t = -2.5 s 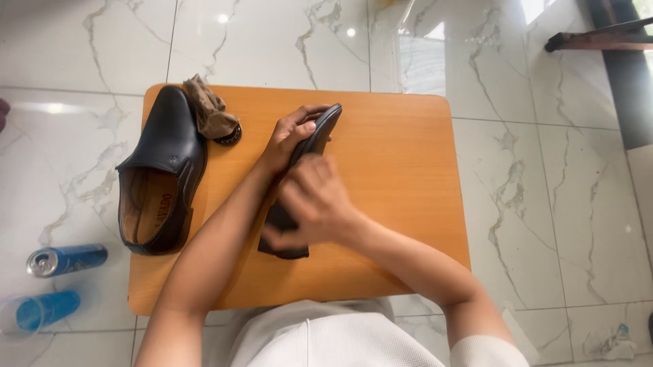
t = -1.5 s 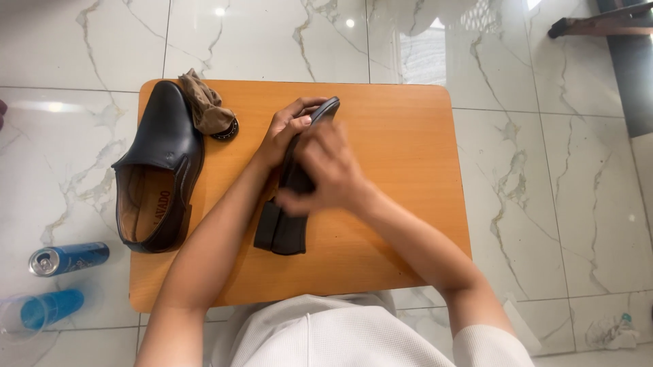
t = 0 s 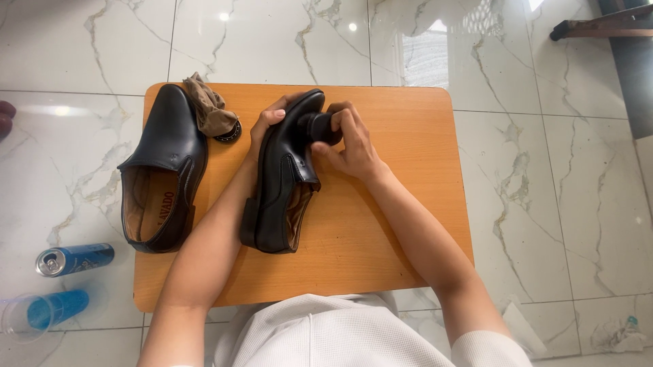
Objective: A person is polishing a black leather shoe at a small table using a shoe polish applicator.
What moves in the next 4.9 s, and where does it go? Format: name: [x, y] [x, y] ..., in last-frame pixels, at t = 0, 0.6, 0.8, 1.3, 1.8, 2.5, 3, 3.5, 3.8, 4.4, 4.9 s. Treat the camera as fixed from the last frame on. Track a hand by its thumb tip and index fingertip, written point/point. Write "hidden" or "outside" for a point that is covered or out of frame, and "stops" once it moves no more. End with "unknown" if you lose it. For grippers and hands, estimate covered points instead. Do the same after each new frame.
black oval shoe polish applicator: [322, 127] [320, 131] [331, 113] [323, 115] [341, 110] [324, 120] [325, 127] [328, 108] [326, 110] stops
left hand: [284, 111]/[310, 92] [271, 110]/[299, 88] [269, 108]/[297, 88] [269, 107]/[295, 87] [281, 123]/[298, 92] [299, 112]/[297, 109] stops
right hand: [316, 143]/[338, 128] [313, 144]/[330, 111] [323, 130]/[335, 95] [316, 126]/[325, 90] [351, 108]/[350, 88] [323, 133]/[325, 102] [321, 138]/[323, 107] [326, 120]/[330, 97] [321, 124]/[327, 99] stops

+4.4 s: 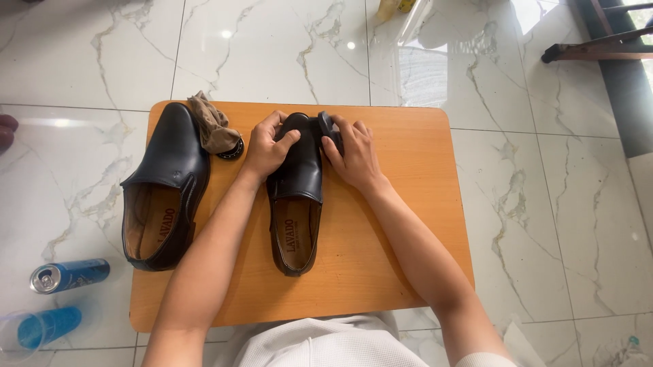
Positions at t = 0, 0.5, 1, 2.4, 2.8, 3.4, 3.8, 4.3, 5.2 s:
black oval shoe polish applicator: [328, 131] [325, 131] [325, 148] [332, 143] [327, 143] [328, 188] [327, 178] [316, 202] [316, 198]
left hand: [297, 131]/[295, 130] [298, 129]/[296, 128] [297, 122]/[293, 124] [294, 128]/[292, 125] [292, 121]/[289, 125] [296, 120]/[293, 127] [295, 119]/[291, 127] [291, 118]/[289, 126] [301, 126]/[290, 128]
right hand: [324, 144]/[331, 118] [321, 144]/[327, 117] [324, 152]/[326, 124] [331, 152]/[331, 133] [326, 156]/[329, 132] [324, 200]/[329, 168] [315, 209]/[328, 166] [317, 222]/[308, 202] [298, 244]/[313, 186]

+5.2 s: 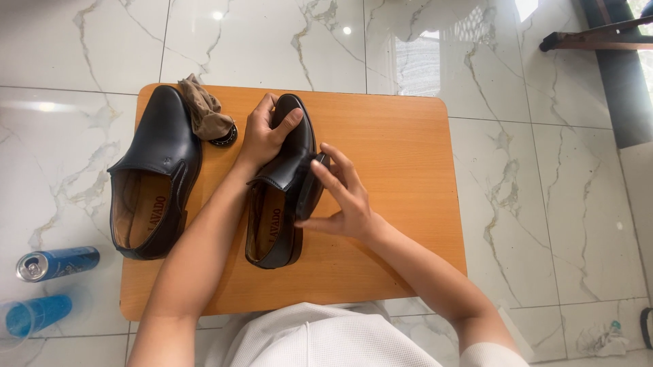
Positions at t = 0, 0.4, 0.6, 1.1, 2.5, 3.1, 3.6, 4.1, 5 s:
black leather loafer: [281, 180] [280, 181] [280, 180] [284, 180] [308, 210] [311, 212] [310, 215] [311, 216] [306, 215]
black oval shoe polish applicator: [310, 187] [311, 191] [301, 211] [317, 177] [339, 158] [348, 147] [335, 173] [339, 163] [333, 171]
left hand: [295, 112]/[284, 114] [298, 110]/[286, 114] [301, 112]/[289, 114] [298, 110]/[294, 112] [317, 138]/[339, 114] [321, 132]/[347, 117] [325, 134]/[345, 120] stops
right hand: [291, 233]/[308, 174] [294, 229]/[322, 165] [288, 245]/[306, 183] [300, 224]/[322, 160] [327, 185]/[352, 152] [336, 173]/[360, 156] [324, 203]/[351, 171] [327, 190]/[354, 165] [320, 198]/[347, 167]

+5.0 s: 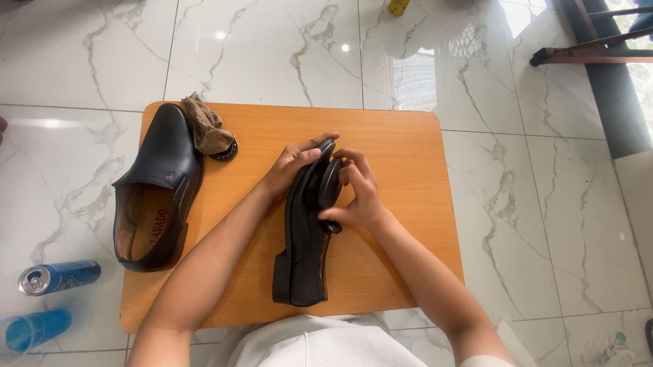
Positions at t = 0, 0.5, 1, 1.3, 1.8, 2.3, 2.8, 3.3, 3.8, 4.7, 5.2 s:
black oval shoe polish applicator: [330, 183] [337, 166] [337, 166] [334, 169] [337, 167] [337, 166] [335, 170] [338, 172] [328, 192] [331, 188] [322, 217]
right hand: [317, 211]/[344, 180] [325, 199]/[349, 172] [325, 191]/[351, 169] [322, 194]/[348, 171] [324, 199]/[349, 173] [323, 195]/[349, 170] [323, 205]/[347, 176] [334, 206]/[349, 177] [324, 231]/[341, 194] [330, 223]/[345, 194] [323, 247]/[343, 210]

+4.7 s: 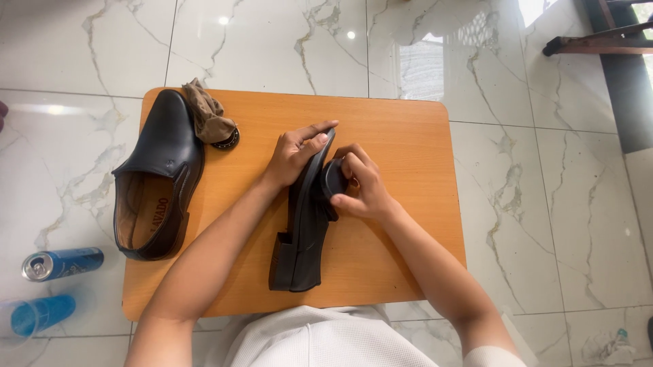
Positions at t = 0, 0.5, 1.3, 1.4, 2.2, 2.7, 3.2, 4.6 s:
black oval shoe polish applicator: [334, 179] [324, 209] [335, 182] [335, 180] [333, 192] [321, 216] [334, 184] [331, 193]
right hand: [333, 215]/[349, 185] [325, 239]/[346, 202] [330, 208]/[352, 183] [331, 212]/[353, 184] [330, 227]/[349, 194] [319, 249]/[342, 208] [330, 214]/[349, 186] [324, 217]/[343, 190]

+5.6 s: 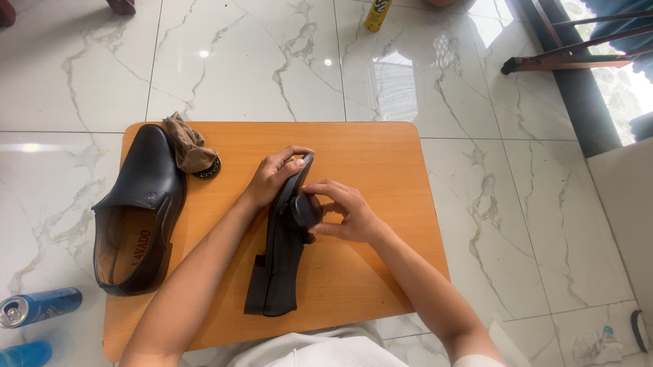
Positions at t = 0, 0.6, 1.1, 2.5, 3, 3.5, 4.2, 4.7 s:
black leather loafer: [282, 239] [281, 238] [279, 236] [269, 230] [268, 232] [270, 232] [277, 230] [276, 231]
black oval shoe polish applicator: [305, 210] [306, 197] [311, 179] [325, 163] [309, 187] [321, 170] [327, 159] [324, 166]
left hand: [303, 161]/[313, 152] [300, 159]/[313, 150] [298, 158]/[312, 149] [289, 151]/[305, 166] [290, 158]/[307, 163] [293, 157]/[310, 160] [300, 149]/[312, 160] [298, 152]/[312, 162]
right hand: [309, 228]/[305, 189] [307, 212]/[314, 175] [312, 192]/[316, 165] [316, 184]/[328, 150] [304, 202]/[317, 161] [314, 192]/[327, 153] [322, 175]/[337, 146] [318, 186]/[331, 154]

